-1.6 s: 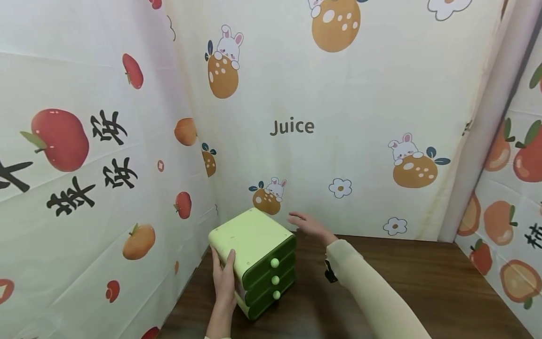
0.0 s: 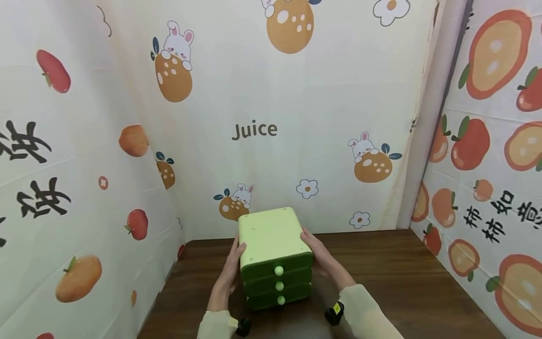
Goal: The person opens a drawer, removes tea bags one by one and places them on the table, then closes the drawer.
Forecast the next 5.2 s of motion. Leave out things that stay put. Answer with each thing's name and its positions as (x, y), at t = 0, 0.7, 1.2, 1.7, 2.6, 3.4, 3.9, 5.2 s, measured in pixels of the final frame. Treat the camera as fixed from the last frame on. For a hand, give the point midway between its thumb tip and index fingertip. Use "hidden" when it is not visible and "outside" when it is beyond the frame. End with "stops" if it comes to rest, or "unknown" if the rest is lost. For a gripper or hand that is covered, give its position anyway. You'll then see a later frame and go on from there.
light green three-drawer cabinet: (274, 254) (287, 245) (286, 245) (286, 243) (287, 238) stops
dark green top drawer with round knob: (277, 268) (287, 263) (287, 264) (286, 261) (287, 258) (288, 275) (289, 286) (288, 287)
dark green middle drawer with round knob: (278, 284) (288, 276) (287, 275) (287, 273) (271, 271) hidden hidden hidden
green and black tea bag packet: hidden hidden hidden hidden hidden (294, 261) (294, 261) (284, 267)
left hand: (240, 239) (254, 229) (255, 228) (254, 226) (257, 233) stops
right hand: (300, 230) (314, 229) (315, 229) (315, 227) (286, 272) (288, 290) (289, 303) (287, 271)

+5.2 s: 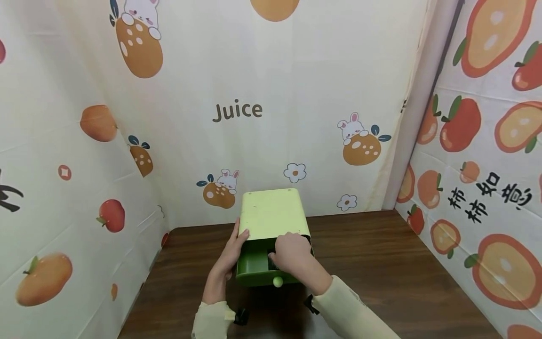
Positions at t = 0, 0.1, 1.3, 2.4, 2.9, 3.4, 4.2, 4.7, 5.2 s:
green and black tea bag packet: (273, 259) (271, 258) (272, 258) (340, 252) (338, 241) (330, 241) (323, 247) stops
right hand: (276, 262) (272, 265) (271, 261) (339, 256) (337, 244) (332, 243) (326, 249) (328, 254) (327, 254)

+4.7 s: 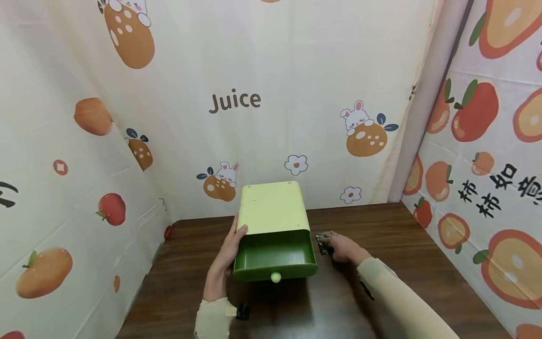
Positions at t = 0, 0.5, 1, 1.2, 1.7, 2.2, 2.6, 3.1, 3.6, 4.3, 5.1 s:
dark green top drawer with round knob: (275, 272) (275, 272) (275, 272) (275, 272) (275, 272) (275, 272) (274, 268) (274, 255) (272, 242) (272, 236) (274, 237)
dark green middle drawer with round knob: hidden hidden hidden hidden hidden hidden hidden hidden (256, 256) (256, 256) (274, 253)
right hand: (330, 249) (329, 249) (328, 251) (329, 260) (308, 307) (279, 302) (278, 288) (277, 273) (275, 259) (274, 252) (275, 265)

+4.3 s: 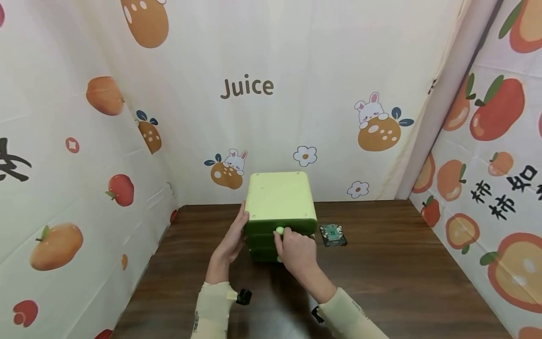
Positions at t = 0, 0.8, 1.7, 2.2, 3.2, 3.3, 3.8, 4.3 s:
dark green middle drawer with round knob: (264, 243) (280, 243) (284, 268) (284, 275) stops
right hand: (281, 242) (281, 255) (284, 280) (284, 292) (301, 269) (288, 262) (256, 247) (264, 249)

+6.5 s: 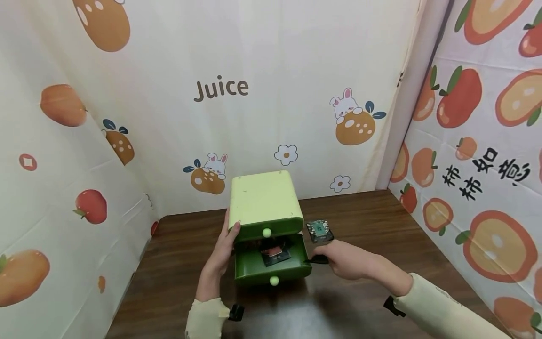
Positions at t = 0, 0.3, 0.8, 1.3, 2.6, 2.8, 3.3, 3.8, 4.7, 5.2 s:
right hand: (321, 259) (329, 256) (329, 262) (318, 265) (318, 255) (314, 253) (265, 260) (245, 254) (250, 251) (264, 257)

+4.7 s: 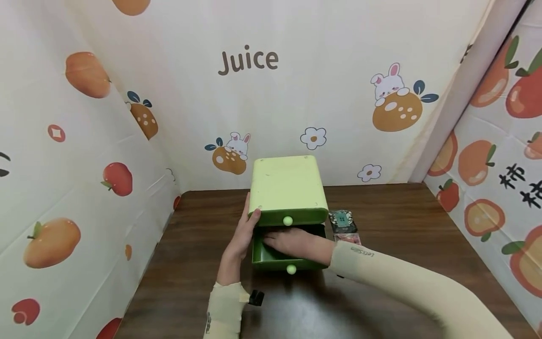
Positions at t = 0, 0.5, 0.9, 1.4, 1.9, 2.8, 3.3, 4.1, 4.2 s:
red and black tea bag packet: hidden (291, 249) (300, 240) (354, 240) (386, 243) (376, 244) (377, 243) (378, 244) hidden
right hand: (270, 240) (284, 249) (315, 253) (365, 248) (380, 243) (368, 249) (369, 249) (364, 247) (358, 245)

